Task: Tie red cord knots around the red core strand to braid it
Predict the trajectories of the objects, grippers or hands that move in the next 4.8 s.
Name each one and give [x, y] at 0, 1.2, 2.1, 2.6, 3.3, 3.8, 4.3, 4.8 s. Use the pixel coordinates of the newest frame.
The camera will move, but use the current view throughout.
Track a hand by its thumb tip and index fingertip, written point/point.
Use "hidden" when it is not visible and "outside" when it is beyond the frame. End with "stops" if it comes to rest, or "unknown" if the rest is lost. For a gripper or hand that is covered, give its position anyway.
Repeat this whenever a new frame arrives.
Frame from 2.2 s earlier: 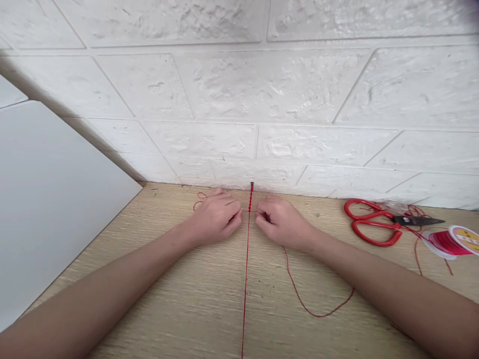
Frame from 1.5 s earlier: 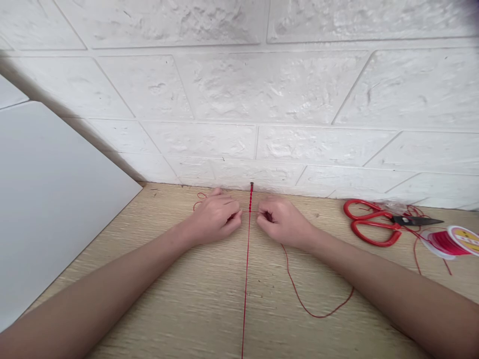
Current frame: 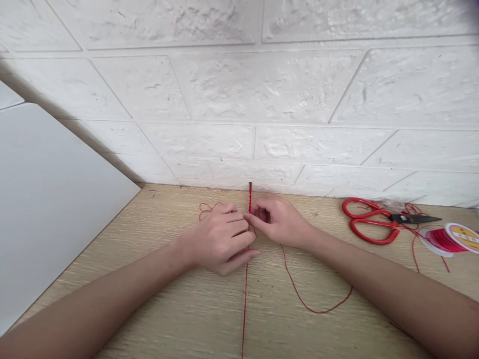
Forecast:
red knotting cord: [253, 223] [252, 214] [251, 212] stops
left hand: [255, 252]/[250, 246] [256, 243]/[253, 248] [248, 213]/[248, 216] [240, 212]/[240, 212] [234, 207]/[231, 207] [233, 206]/[231, 206] [243, 202]/[241, 202] [248, 201]/[243, 201]
right hand: [247, 217]/[257, 222] [256, 216]/[256, 220] [258, 216]/[256, 219] stops

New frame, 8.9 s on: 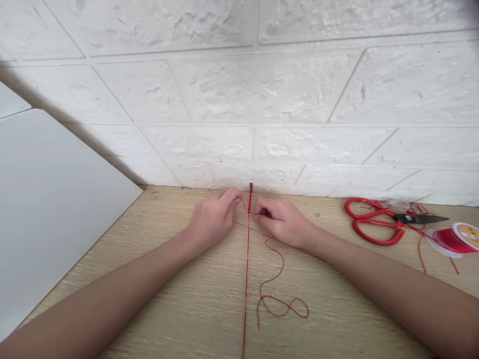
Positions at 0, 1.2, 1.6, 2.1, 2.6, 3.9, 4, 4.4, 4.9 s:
red knotting cord: [251, 213] [245, 212] [244, 211] [243, 210] [243, 212] [237, 231] [237, 231] [244, 235] [232, 237]
left hand: [237, 201]/[241, 202] [228, 177]/[228, 202] [226, 178]/[225, 205] [243, 188]/[228, 213] [245, 202]/[233, 216] [221, 206]/[230, 194] [218, 209]/[233, 191] [239, 230]/[239, 234] [221, 236]/[215, 242]

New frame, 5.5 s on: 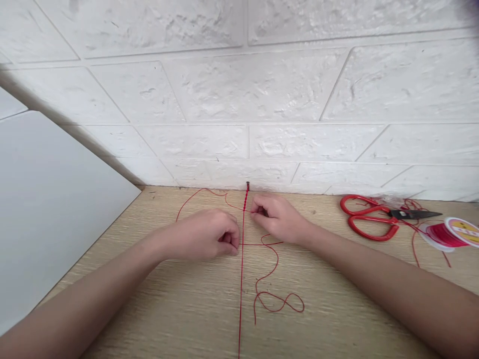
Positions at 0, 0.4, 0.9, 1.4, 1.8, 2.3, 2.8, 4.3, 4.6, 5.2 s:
red knotting cord: [244, 244] [252, 244] [248, 244] [260, 225] [250, 235] [238, 231] [233, 254] [240, 240] [240, 231] [239, 240]
left hand: [236, 251]/[231, 254] [244, 264]/[247, 269] [286, 358]/[288, 284] [254, 248]/[247, 249] [243, 242]/[238, 245] [217, 239]/[211, 243] outside outside/[311, 299] outside/[309, 295] [310, 335]/[301, 285]
right hand: [258, 216]/[259, 219] [258, 215]/[259, 220] [252, 211]/[260, 219] [276, 191]/[274, 205] [252, 250]/[273, 259] [259, 197]/[271, 226] [262, 191]/[266, 223] stops

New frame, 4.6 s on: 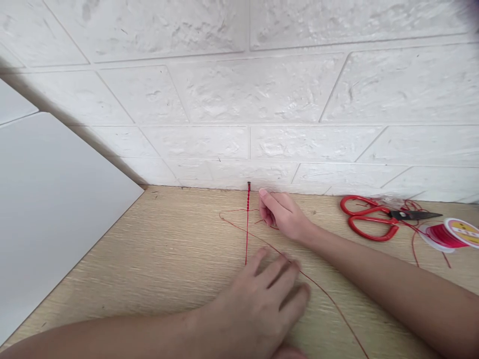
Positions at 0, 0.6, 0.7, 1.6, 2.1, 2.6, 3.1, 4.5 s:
red knotting cord: [241, 229] [240, 239] [240, 238] [254, 241] [253, 240] [253, 240] [254, 241] [251, 235]
left hand: outside/[309, 293] [309, 331]/[301, 283] [309, 333]/[300, 279] [228, 228]/[244, 223] [229, 227]/[244, 223] [228, 236]/[241, 232] [239, 245]/[238, 242] [243, 235]/[239, 238]
right hand: [261, 191]/[265, 221] [260, 191]/[264, 220] [260, 191]/[264, 220] [264, 201]/[271, 215] [268, 222]/[263, 214] [274, 222]/[276, 222] [272, 217]/[271, 216] [270, 254]/[251, 232]

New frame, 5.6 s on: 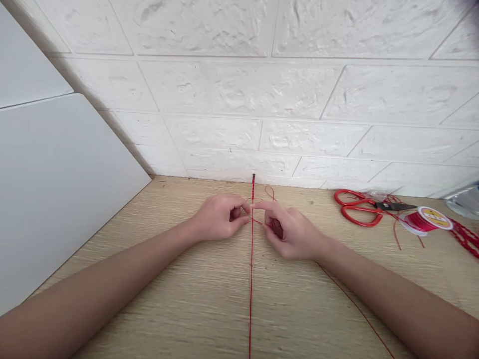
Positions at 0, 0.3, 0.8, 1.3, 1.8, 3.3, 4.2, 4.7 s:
red knotting cord: [256, 220] [256, 222] [250, 214] [246, 211] [246, 212] [249, 213] [247, 208] [248, 213]
left hand: [248, 218]/[246, 218] [251, 219]/[245, 219] [247, 199]/[241, 203] [226, 174]/[222, 180] [214, 171]/[213, 172] [243, 212]/[238, 215] [220, 171]/[216, 178] [236, 199]/[239, 192]
right hand: [271, 231]/[252, 208] [269, 231]/[250, 211] [268, 230]/[250, 213] [269, 228]/[252, 210] [271, 225]/[254, 207] [270, 221]/[256, 204] [269, 221]/[256, 206] [267, 219]/[256, 206]

